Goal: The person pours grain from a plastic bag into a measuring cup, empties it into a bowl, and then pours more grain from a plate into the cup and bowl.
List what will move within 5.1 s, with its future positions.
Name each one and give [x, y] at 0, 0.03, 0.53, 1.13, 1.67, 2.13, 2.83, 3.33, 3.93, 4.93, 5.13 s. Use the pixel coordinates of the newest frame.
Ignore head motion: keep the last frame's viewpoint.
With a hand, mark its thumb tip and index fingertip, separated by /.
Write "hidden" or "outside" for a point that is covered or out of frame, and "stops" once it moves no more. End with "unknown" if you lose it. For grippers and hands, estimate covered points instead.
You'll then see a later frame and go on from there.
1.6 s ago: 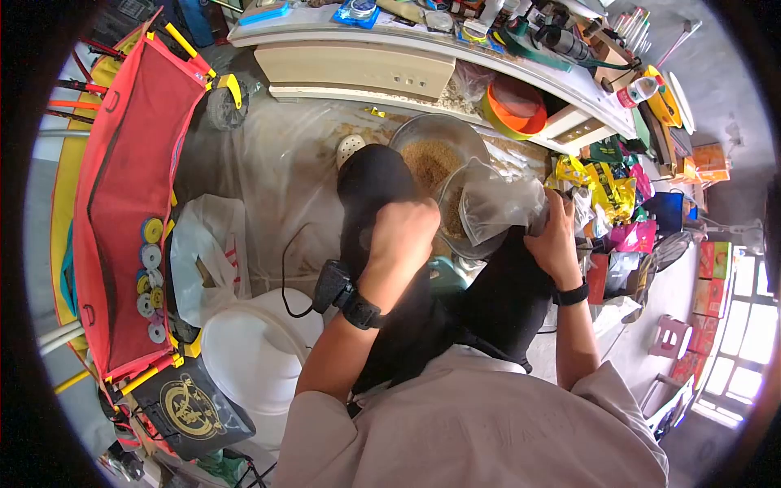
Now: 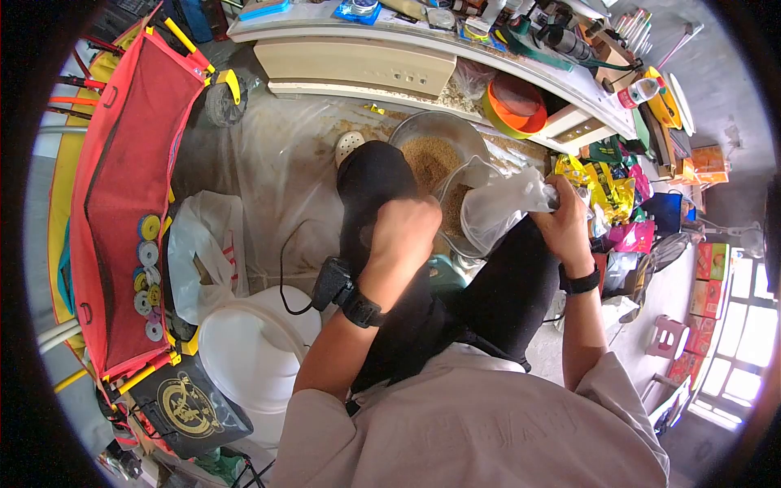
translucent plastic zip bag: [505, 206] [507, 205] [500, 199] [500, 200] [497, 199] [500, 199] [497, 202] [496, 201] [498, 200] [502, 187] [504, 184]
right hand: [532, 203]/[546, 186] [532, 204]/[546, 186] [542, 213]/[543, 194] [541, 214]/[540, 196] [542, 211]/[540, 188] [534, 215]/[541, 195] [542, 223]/[537, 193] [546, 220]/[538, 196] [542, 203]/[547, 201] [557, 199]/[556, 174] [560, 197]/[561, 170]

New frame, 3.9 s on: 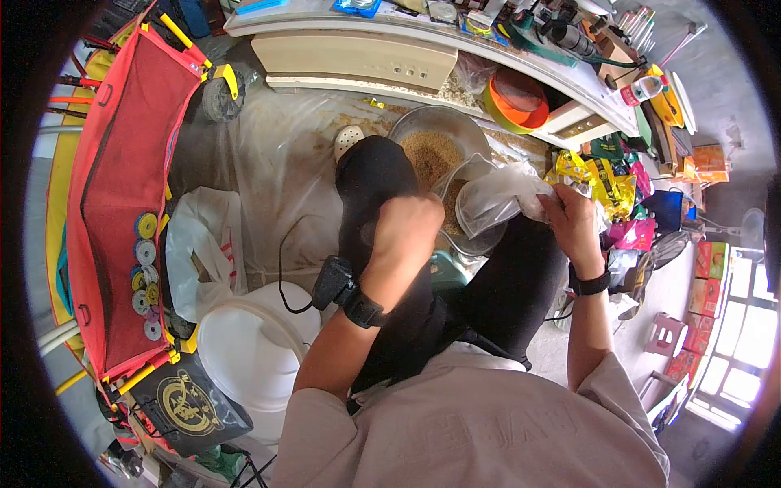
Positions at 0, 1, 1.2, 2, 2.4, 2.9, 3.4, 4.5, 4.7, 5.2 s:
clear plastic measuring jug: [476, 207] [475, 210] [475, 208] [474, 195] [483, 192] [505, 182] [490, 194] [490, 198] [487, 202] [493, 204]
translucent plastic zip bag: [502, 198] [505, 184] [508, 182] [538, 157] [514, 107] [493, 110] [496, 121] [479, 152] [476, 143] [469, 156]
left hand: [422, 223]/[423, 216] [419, 220]/[420, 214] [419, 219]/[420, 213] [409, 219]/[410, 212] [408, 208]/[410, 197] [441, 176]/[444, 167] [429, 190]/[430, 181] [425, 195]/[426, 189] [416, 198]/[426, 194] [427, 203]/[435, 201]
right hand: [546, 201]/[551, 199] [561, 197]/[561, 172] [565, 196]/[566, 169] [560, 132]/[562, 133] [524, 85]/[529, 85] [504, 113]/[512, 104] [507, 126]/[497, 113] [491, 149]/[476, 139] [488, 155]/[472, 146] [483, 167]/[463, 157]

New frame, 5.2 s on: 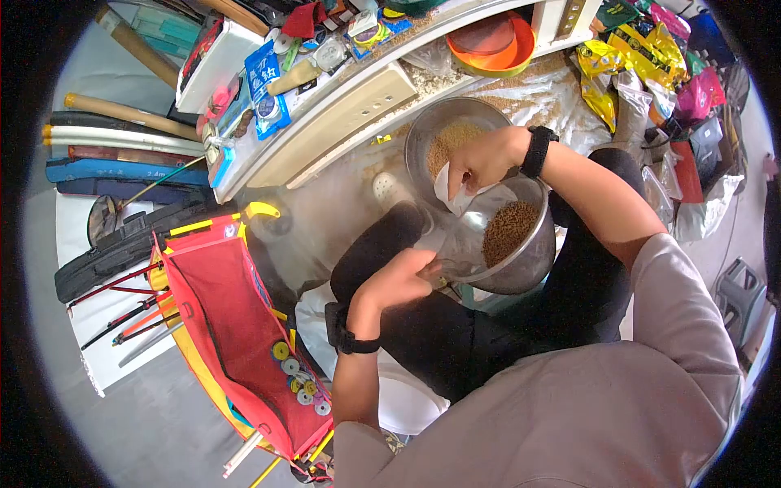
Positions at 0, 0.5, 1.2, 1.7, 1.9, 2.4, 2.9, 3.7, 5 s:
clear plastic measuring jug: [499, 237] [502, 243] [504, 254] [505, 256] [505, 257] [505, 258] [505, 259] stops
translucent plastic zip bag: [454, 195] [455, 209] [456, 221] [459, 224] [459, 225] [461, 229] [461, 231] [464, 231] [475, 222]
left hand: [427, 286]/[435, 279] [430, 292]/[438, 285] [428, 302]/[439, 296] [429, 303]/[441, 298] [430, 302]/[438, 298] [429, 309]/[438, 298] [430, 310]/[439, 298] [431, 312]/[442, 299] [436, 313]/[445, 301]
right hand: [473, 197]/[450, 199] [472, 207]/[452, 211] [474, 221]/[453, 228] [473, 224]/[452, 229] [474, 223]/[455, 229] [476, 224]/[458, 228] [475, 223]/[457, 229] [477, 223]/[459, 228] [479, 221]/[464, 226]

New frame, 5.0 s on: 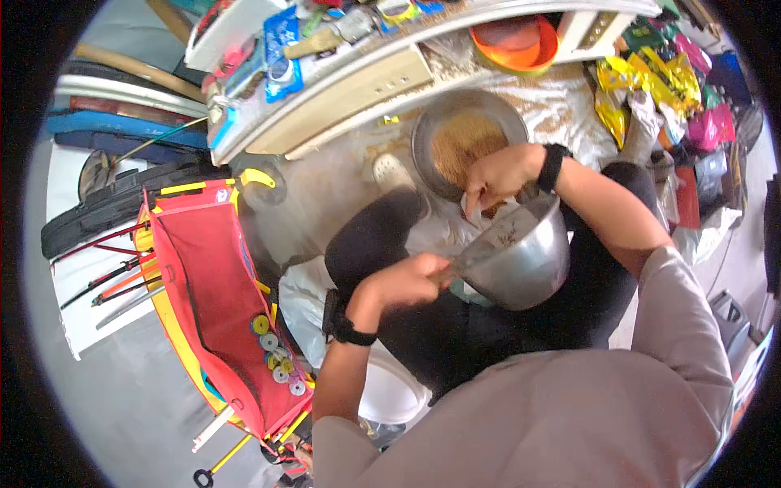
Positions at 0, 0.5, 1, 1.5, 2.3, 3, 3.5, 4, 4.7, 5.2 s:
clear plastic measuring jug: [515, 255] [488, 242] [475, 213] [466, 196] [460, 171] [463, 171] [462, 166] [464, 165] [466, 169] [468, 173]
translucent plastic zip bag: [482, 211] [471, 122] [527, 94] [446, 195] [462, 207] [522, 36] [510, 82] [499, 114] [483, 136] [471, 150]
left hand: [434, 299]/[445, 287] [415, 297]/[413, 284] [423, 264]/[420, 253] [422, 246]/[419, 232] [430, 227]/[426, 220] [426, 222]/[425, 216] [425, 219]/[422, 210] [427, 218]/[423, 209] [431, 222]/[428, 215] [431, 222]/[428, 214]
right hand: [486, 211]/[471, 214] [482, 84]/[473, 85] [583, 10]/outside [492, 172]/[480, 156] [466, 222]/[446, 194] [513, 114]/[505, 76] [552, 101]/[551, 74] [553, 112]/[537, 85] [534, 127]/[513, 95] [520, 146]/[496, 112]

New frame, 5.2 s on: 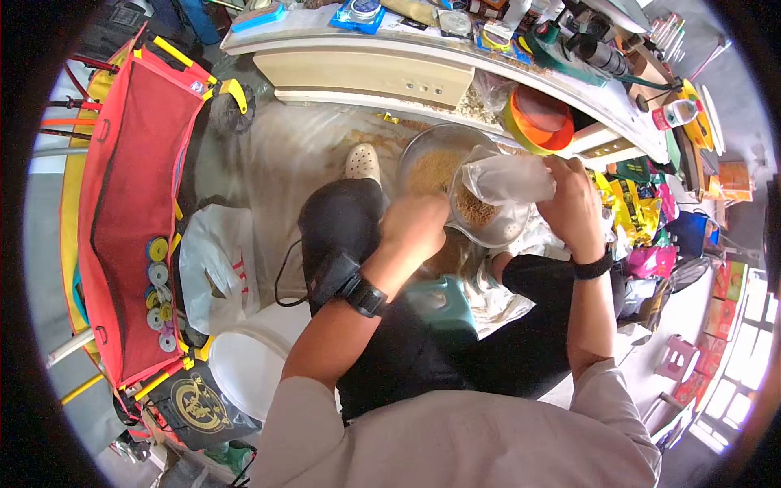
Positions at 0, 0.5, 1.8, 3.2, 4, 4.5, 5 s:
clear plastic measuring jug: [491, 196] [491, 198] [495, 209] [501, 211] [535, 174] [608, 124] [686, 36]
translucent plastic zip bag: [509, 179] [508, 180] [507, 208] [533, 198] [626, 131] [635, 133] [652, 147]
left hand: [431, 223]/[431, 214] [431, 224]/[431, 215] [436, 226]/[436, 220] [433, 233]/[434, 223] [443, 200]/[443, 181] [513, 108]/[523, 91] outside
right hand: [550, 198]/[548, 163] [534, 189]/[544, 169] [548, 230]/[545, 200] [580, 222]/[576, 188] [625, 169]/[612, 139] [616, 171]/[617, 155] [634, 179]/[637, 160]

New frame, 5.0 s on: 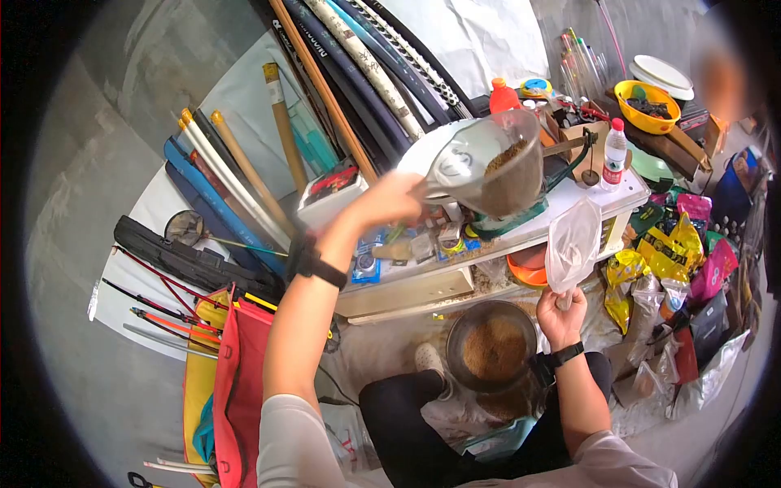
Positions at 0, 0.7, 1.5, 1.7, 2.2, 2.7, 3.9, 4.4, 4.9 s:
clear plastic measuring jug: [488, 165] [481, 131] [472, 128] [470, 126] [462, 117] [459, 118] [444, 112] [467, 128] [510, 233]
translucent plastic zip bag: [574, 246] [560, 247] [556, 248] [556, 249] [556, 249] [556, 249] [560, 248] [553, 248] [540, 261]
left hand: [415, 212]/[422, 205] [424, 186]/[423, 177] [423, 188]/[429, 178] [423, 186]/[429, 178] [424, 182]/[428, 174] [423, 180]/[430, 173] [422, 172]/[427, 168] [427, 202]/[425, 197] [430, 285]/[431, 269]
right hand: [570, 288]/[565, 271] [564, 283]/[560, 268] [562, 284]/[554, 263] [561, 284]/[553, 262] [561, 283]/[551, 260] [559, 282]/[551, 261] [560, 282]/[554, 262] [559, 282]/[551, 262] [518, 297]/[508, 271]

